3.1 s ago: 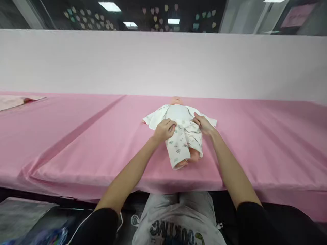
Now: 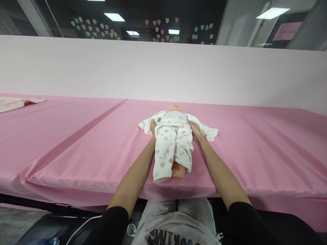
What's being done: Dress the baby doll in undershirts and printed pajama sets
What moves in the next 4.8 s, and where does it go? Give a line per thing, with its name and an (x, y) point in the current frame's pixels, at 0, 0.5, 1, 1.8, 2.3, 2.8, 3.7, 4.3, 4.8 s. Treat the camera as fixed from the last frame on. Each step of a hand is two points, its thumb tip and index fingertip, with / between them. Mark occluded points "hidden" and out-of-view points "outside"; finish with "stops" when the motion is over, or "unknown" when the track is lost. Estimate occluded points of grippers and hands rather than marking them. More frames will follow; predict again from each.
white printed pajama pants: (173, 146) (174, 144) (175, 139) (175, 146) stops
right hand: (187, 117)/(190, 126) (187, 119)/(188, 124) (188, 117)/(187, 121) (195, 118)/(197, 116) (192, 122)/(198, 123) (183, 109)/(182, 111) (181, 124)/(179, 120) (182, 115)/(184, 114) (177, 111)/(178, 111)

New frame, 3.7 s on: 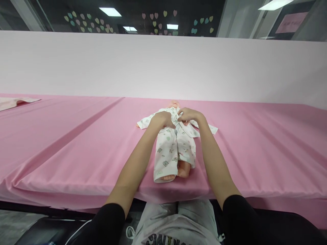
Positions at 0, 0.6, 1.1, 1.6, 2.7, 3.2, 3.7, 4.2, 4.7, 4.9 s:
left hand: (173, 129)/(169, 128) (175, 119)/(172, 122) (177, 130)/(174, 128) (174, 106)/(174, 108) (174, 111)/(177, 109) (174, 110)/(176, 109) (174, 110)/(174, 108) (173, 111)/(175, 109) (171, 113)/(175, 109) (171, 115)/(175, 111)
right hand: (180, 123)/(177, 119) (181, 113)/(183, 112) (176, 108)/(177, 109) (179, 111)/(178, 107) (182, 111)/(181, 106) (178, 110)/(178, 104) (177, 110)/(175, 105) (179, 111)/(178, 109) (178, 111)/(174, 109) (179, 114)/(175, 109)

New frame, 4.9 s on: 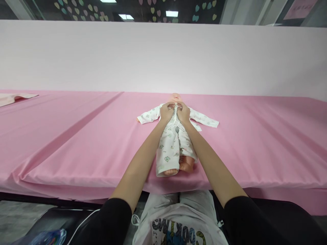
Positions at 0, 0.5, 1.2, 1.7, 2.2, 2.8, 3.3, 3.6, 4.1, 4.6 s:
left hand: (171, 109)/(175, 105) (174, 111)/(175, 110) (174, 110)/(175, 110) (174, 109)/(175, 109) (175, 108)/(174, 108) (174, 110)/(175, 108) (172, 117)/(176, 117) (174, 119)/(175, 119) (175, 117)/(176, 117) (176, 116)/(175, 115)
right hand: (179, 108)/(176, 103) (178, 110)/(177, 111) (178, 108)/(177, 110) (178, 110)/(177, 110) (175, 110)/(176, 111) (178, 109)/(177, 110) (176, 116)/(177, 115) (178, 120)/(177, 119) stops

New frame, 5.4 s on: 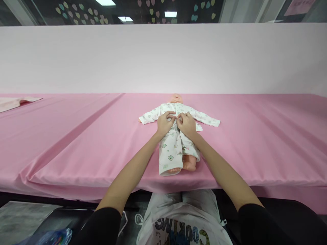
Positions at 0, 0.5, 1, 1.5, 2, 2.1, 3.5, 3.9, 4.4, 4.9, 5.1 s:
left hand: (175, 118)/(176, 114) (176, 120)/(178, 114) (175, 121)/(178, 116) (168, 118)/(170, 116) (170, 126)/(167, 127) (168, 122)/(167, 125) (168, 135)/(166, 118) (168, 131)/(165, 118) stops
right hand: (178, 118)/(177, 119) (180, 117)/(178, 118) (179, 118)/(177, 118) (181, 115)/(180, 119) (183, 119)/(182, 123) stops

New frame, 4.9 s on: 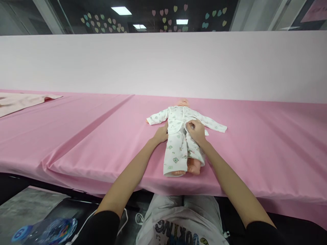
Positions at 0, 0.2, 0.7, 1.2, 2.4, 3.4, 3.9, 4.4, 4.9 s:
left hand: (174, 133)/(172, 122) (174, 133)/(171, 123) (174, 133)/(171, 122) (178, 110)/(182, 108) (183, 109)/(184, 109) (181, 109)/(182, 107) (181, 110)/(182, 107) (180, 110)/(182, 107) (181, 114)/(182, 115)
right hand: (188, 124)/(188, 127) (188, 123)/(187, 127) (188, 124)/(188, 127) (187, 123)/(187, 127) (186, 110)/(186, 105) (186, 111)/(182, 107) (185, 111)/(183, 106) (188, 111)/(185, 109) (185, 116)/(183, 116)

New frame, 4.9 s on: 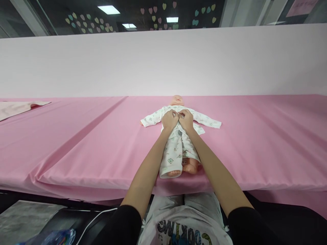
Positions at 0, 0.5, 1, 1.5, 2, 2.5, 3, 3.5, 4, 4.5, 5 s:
left hand: (176, 113)/(177, 114) (177, 114)/(178, 114) (174, 122)/(175, 122) (177, 112)/(176, 113) (177, 112)/(177, 113) (177, 117)/(177, 113) (177, 122)/(176, 124) (176, 122)/(176, 124) (175, 121)/(176, 124) (176, 121)/(177, 123) (176, 124)/(179, 117)
right hand: (180, 114)/(178, 115) (181, 114)/(180, 115) (179, 122)/(175, 119) (180, 112)/(178, 114) (180, 114)/(179, 116) (177, 116)/(177, 115) (179, 122)/(178, 122) (177, 122)/(178, 123) (179, 123)/(178, 124) (179, 122)/(179, 123) (179, 120)/(179, 122)

